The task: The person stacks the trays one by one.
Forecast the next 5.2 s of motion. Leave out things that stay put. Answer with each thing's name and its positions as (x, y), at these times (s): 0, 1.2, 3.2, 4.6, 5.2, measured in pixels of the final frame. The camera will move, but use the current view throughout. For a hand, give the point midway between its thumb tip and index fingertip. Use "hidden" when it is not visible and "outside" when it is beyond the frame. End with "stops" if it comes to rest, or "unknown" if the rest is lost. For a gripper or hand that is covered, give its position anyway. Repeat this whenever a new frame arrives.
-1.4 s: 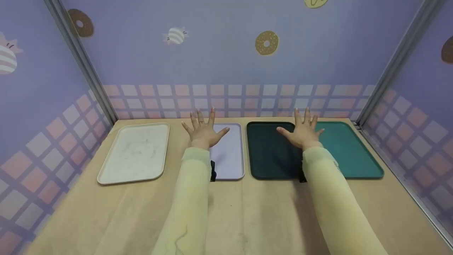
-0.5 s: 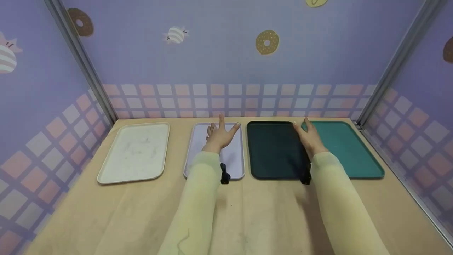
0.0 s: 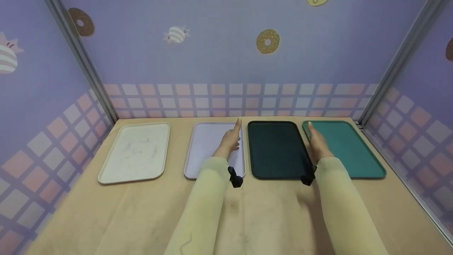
dark green tray: (277, 149) (278, 149) (282, 172) stops
left hand: (236, 123) (248, 135) (251, 173) (248, 176) (248, 176)
right hand: (308, 122) (302, 139) (312, 169) (313, 171) (322, 164)

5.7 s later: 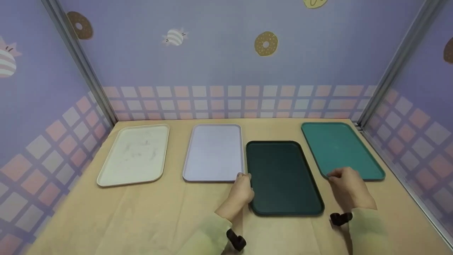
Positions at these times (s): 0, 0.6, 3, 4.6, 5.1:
teal tray: (341, 150) (343, 158) (345, 169) (338, 171) (326, 168)
left hand: (247, 179) (247, 178) (312, 162) (302, 167) (289, 168)
right hand: (326, 175) (329, 185) (380, 158) unknown

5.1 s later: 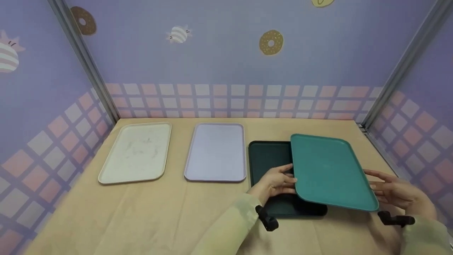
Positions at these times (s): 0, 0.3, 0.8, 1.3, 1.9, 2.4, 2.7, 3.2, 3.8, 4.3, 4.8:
teal tray: (330, 170) (319, 168) (305, 167) (292, 169) (287, 174) stops
left hand: (292, 169) (282, 170) (268, 171) (257, 175) (253, 181) (252, 182) stops

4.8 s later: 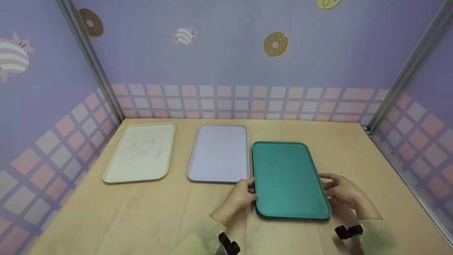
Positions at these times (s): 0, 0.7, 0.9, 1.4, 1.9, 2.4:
left hand: (256, 187) (237, 165) (221, 156) (184, 146) (182, 150) unknown
right hand: (319, 181) (313, 163) (303, 155) (270, 147) (244, 148) unknown

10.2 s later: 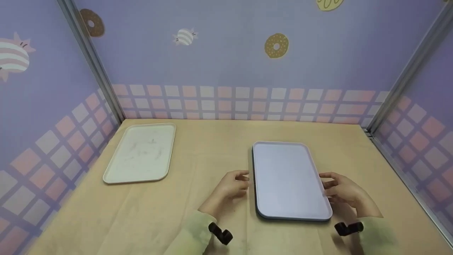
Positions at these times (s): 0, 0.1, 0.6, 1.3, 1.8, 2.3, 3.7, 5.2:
stained white tray: (142, 153) (142, 153) (142, 153) (142, 153) (142, 153) (148, 153) (188, 164) hidden
left hand: (246, 175) (241, 172) (174, 153) (94, 161) (103, 169) (111, 170) (151, 177) unknown
right hand: (318, 182) (317, 182) (317, 182) (318, 182) (317, 182) (317, 182) (295, 160) unknown

